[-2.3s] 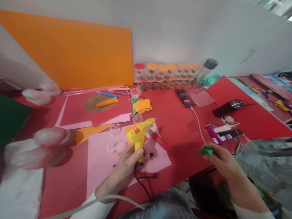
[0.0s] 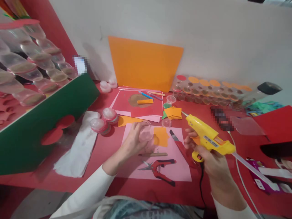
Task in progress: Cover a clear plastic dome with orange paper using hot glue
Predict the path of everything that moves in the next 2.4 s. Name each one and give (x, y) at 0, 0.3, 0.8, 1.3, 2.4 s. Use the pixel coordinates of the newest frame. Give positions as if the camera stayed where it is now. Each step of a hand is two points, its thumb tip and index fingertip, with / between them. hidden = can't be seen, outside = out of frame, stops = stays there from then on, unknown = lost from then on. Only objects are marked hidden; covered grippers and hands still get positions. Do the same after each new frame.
yellow hot glue gun: (208, 137) (183, 139) (178, 142) (174, 144) (174, 146)
clear plastic dome: (146, 133) (148, 127) (146, 127) (146, 128) (147, 129)
left hand: (148, 138)/(150, 127) (153, 129)/(148, 119) (148, 130)/(146, 122) (149, 131)/(147, 123) (150, 130)/(149, 123)
right hand: (191, 141)/(187, 136) (173, 141)/(170, 139) unknown

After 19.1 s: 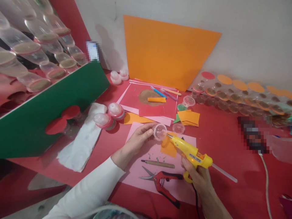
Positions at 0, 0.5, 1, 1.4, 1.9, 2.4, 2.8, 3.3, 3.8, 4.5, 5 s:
clear plastic dome: (160, 132) (162, 135) (162, 136) (162, 137) (163, 139) (162, 138) (162, 139) (161, 137) stops
left hand: (155, 130)/(159, 125) (157, 132)/(161, 127) (157, 133)/(161, 129) (157, 133)/(163, 129) (159, 135)/(164, 131) (164, 144)/(162, 132) (161, 142)/(161, 134) (159, 142)/(159, 134) (160, 140)/(160, 134) stops
right hand: (181, 156)/(181, 158) (181, 156)/(184, 164) (181, 156)/(179, 160) (182, 155)/(180, 159) (181, 155)/(180, 161) (181, 156)/(180, 156) (182, 157)/(178, 160) (179, 160)/(177, 167) (178, 160)/(177, 168) (177, 160)/(180, 170) (177, 160)/(180, 169)

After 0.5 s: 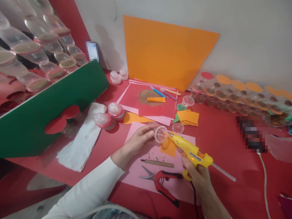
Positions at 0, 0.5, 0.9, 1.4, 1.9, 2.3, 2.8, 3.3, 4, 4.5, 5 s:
yellow hot glue gun: (192, 153) (191, 152) (192, 153) (191, 152) (191, 153) (192, 154) (187, 155) stops
left hand: (156, 132)/(160, 127) (156, 132)/(161, 128) (157, 133)/(162, 129) (159, 135)/(163, 130) (164, 144)/(161, 131) (161, 142)/(161, 133) (159, 141)/(159, 134) (159, 139)/(160, 134) (160, 138)/(159, 134) (160, 137)/(158, 133) (159, 138)/(157, 131)
right hand: (180, 155)/(183, 164) (180, 155)/(178, 159) (181, 155)/(180, 158) (180, 155)/(180, 161) (180, 155)/(179, 156) (181, 156)/(178, 159) (178, 160)/(176, 167) (178, 160)/(176, 167) (177, 160)/(180, 170) (176, 160)/(180, 168) (176, 160)/(178, 167)

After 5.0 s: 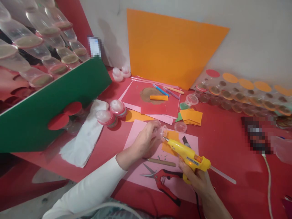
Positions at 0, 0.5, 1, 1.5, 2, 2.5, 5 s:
left hand: (161, 137)/(159, 130) (157, 133)/(155, 124) stops
right hand: (178, 159)/(180, 166) (178, 162)/(175, 160) (183, 157)/(179, 160) (181, 159)/(180, 167) (180, 158)/(184, 169) (181, 157)/(183, 164) (178, 159)/(180, 165)

